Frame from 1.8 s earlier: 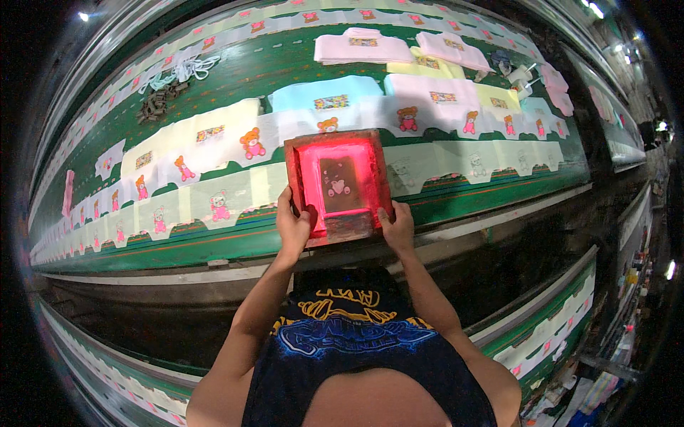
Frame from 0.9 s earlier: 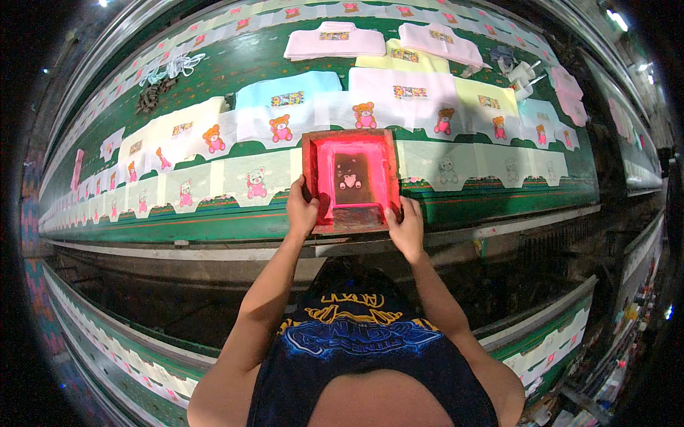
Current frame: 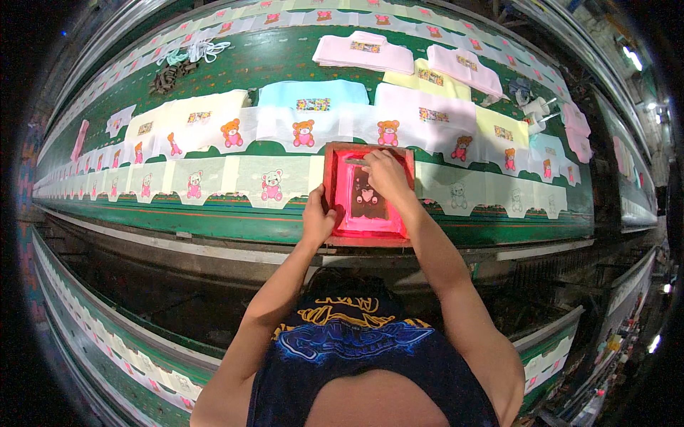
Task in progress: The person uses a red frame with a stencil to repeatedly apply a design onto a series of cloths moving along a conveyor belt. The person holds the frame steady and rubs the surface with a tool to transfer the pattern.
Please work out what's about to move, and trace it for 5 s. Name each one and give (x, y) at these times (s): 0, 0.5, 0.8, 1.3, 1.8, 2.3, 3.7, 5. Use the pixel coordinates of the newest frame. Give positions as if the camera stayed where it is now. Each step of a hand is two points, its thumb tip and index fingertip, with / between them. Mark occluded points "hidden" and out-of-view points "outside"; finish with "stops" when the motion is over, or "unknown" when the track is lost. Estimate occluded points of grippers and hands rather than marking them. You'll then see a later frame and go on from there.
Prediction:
red screen printing frame: (369, 194) (369, 194) (368, 194) (368, 194) (368, 195) (367, 192) (447, 199) (451, 199)
small wooden squeegee: (361, 162) (373, 206) (373, 174) (370, 174) (365, 228) (367, 230) (453, 231) (452, 226)
left hand: (330, 210)/(321, 186) (328, 201)/(321, 186) (328, 201)/(320, 185) (328, 201)/(320, 186) (330, 202)/(321, 186) (330, 209)/(324, 183) (414, 214)/(409, 191) (419, 216)/(413, 192)
right hand: (369, 173)/(368, 166) (383, 209)/(381, 205) (375, 181)/(378, 176) (375, 181)/(376, 177) (370, 238)/(371, 227) (405, 220)/(411, 219) (458, 242)/(460, 228) (460, 231)/(458, 221)

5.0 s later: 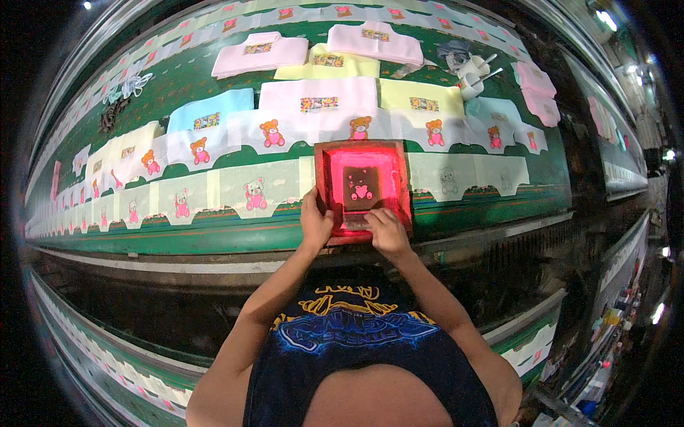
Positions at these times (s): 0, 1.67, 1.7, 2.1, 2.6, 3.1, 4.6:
red screen printing frame: (362, 190) (441, 188) (442, 188) (441, 185) (440, 185) (439, 185) (493, 182)
small wooden squeegee: (361, 221) (437, 223) (438, 222) (440, 217) (437, 189) (440, 194) (488, 212)
left hand: (327, 213)/(315, 188) (407, 207)/(399, 184) (407, 207)/(399, 184) (410, 204)/(402, 181) (410, 205)/(402, 183) (410, 206)/(401, 182) (471, 198)/(467, 178)
right hand: (373, 226)/(368, 215) (471, 211)/(478, 203) (470, 214)/(478, 204) (455, 222)/(453, 210) (454, 192)/(450, 185) (453, 194)/(451, 187) (514, 201)/(516, 197)

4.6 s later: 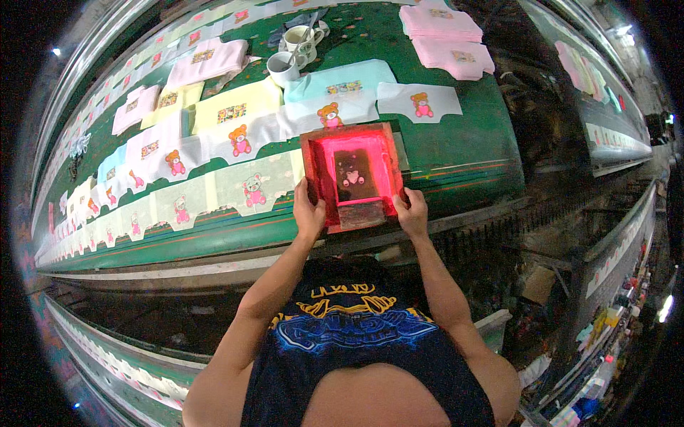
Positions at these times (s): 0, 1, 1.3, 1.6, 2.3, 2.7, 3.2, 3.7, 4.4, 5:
small wooden squeegee: (361, 213) (352, 192) (353, 188) (361, 207) (366, 215) stops
right hand: (395, 197)/(405, 189) (350, 205)/(357, 183) (354, 198)/(357, 189) (363, 216)/(363, 208) (346, 179)/(362, 172) (350, 176)/(366, 172) (353, 175)/(369, 170) (351, 178)/(366, 170) (362, 176)/(377, 168) (387, 123)/(401, 135)

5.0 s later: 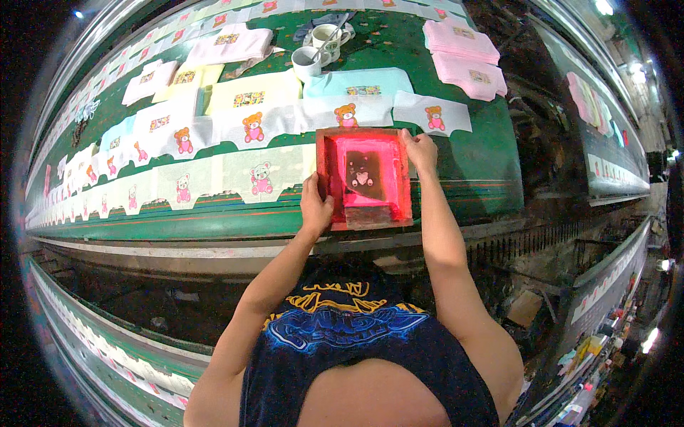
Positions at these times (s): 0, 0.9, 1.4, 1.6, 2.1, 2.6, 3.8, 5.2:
red screen printing frame: (363, 177) (363, 178) (362, 177) (363, 178) (363, 179) (363, 177) (326, 182) (454, 311)
small wooden squeegee: (368, 217) (367, 216) (365, 208) (367, 201) (363, 185) (362, 150) (326, 226) (421, 327)
left hand: (328, 197)/(315, 173) (326, 197)/(314, 173) (327, 196)/(314, 173) (327, 196)/(315, 172) (327, 196)/(315, 173) (328, 197)/(316, 173) (284, 203)/(275, 174) (431, 274)/(456, 260)
right hand: (401, 130)/(412, 145) (413, 194)/(415, 195) (373, 216)/(372, 202) (374, 209)/(374, 200) (374, 191)/(369, 180) (371, 156)/(369, 147) (364, 216)/(380, 208) (429, 352)/(432, 349)

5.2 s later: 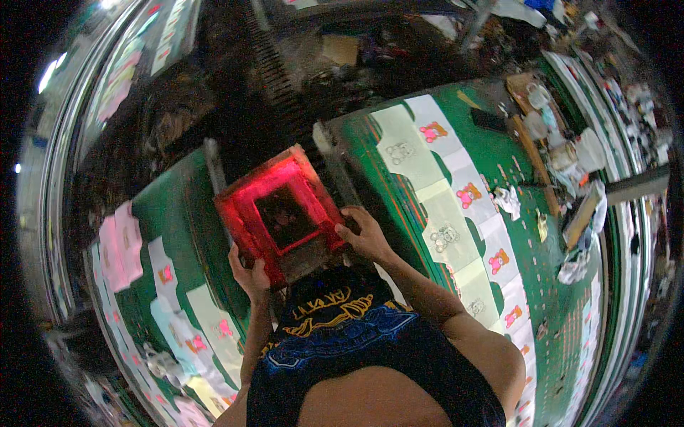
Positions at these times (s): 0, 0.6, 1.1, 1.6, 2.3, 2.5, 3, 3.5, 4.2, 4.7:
red screen printing frame: (283, 217) (343, 157) (349, 114) (350, 99) (384, 120) (399, 144) (400, 160) stops
small wooden squeegee: (305, 257) (338, 202) (331, 145) (319, 119) (352, 137) (368, 160) (370, 177) (371, 175) (372, 179) (373, 180)
left hand: (257, 260)/(235, 242) (295, 178)/(289, 151) (303, 121)/(308, 98) (313, 90)/(324, 72) (351, 101)/(366, 85) (368, 123)/(382, 106) (372, 138)/(386, 122) (373, 141)/(386, 124) stops
right hand: (335, 230)/(343, 212) (383, 197)/(391, 190) (368, 150)/(379, 152) (345, 137)/(365, 141) (374, 161)/(392, 168) (393, 182)/(407, 191) (395, 200)/(406, 210) (410, 187)/(435, 196) (416, 172)/(457, 170) (423, 179)/(457, 184)

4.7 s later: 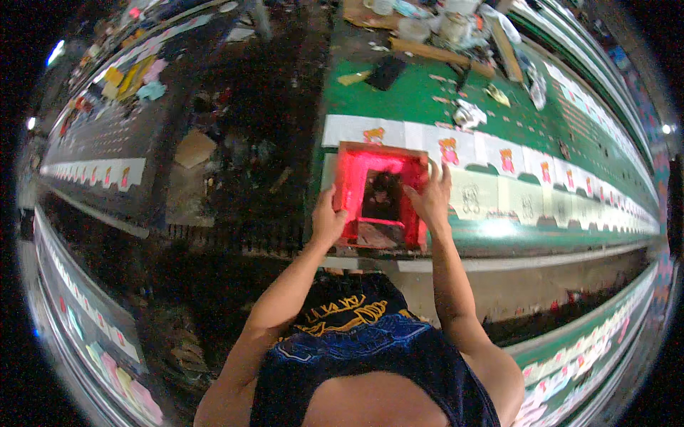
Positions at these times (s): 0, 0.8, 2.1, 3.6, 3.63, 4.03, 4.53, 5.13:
red screen printing frame: (382, 196) (380, 195) (343, 179) (226, 83) (229, 78) (257, 39) outside outside
small wooden squeegee: (381, 235) (382, 232) (340, 228) (222, 111) (225, 105) (251, 58) outside outside
left hand: (341, 210)/(331, 185) (344, 207)/(332, 185) (302, 201)/(288, 176) (197, 113)/(192, 97) (200, 108)/(195, 92) (227, 60)/(226, 47) (258, 1)/outside outside
right hand: (407, 188)/(433, 161) (426, 214)/(427, 206) (393, 219)/(399, 200) (257, 89)/(262, 82) (260, 84)/(265, 77) (284, 39)/(291, 39) outside outside

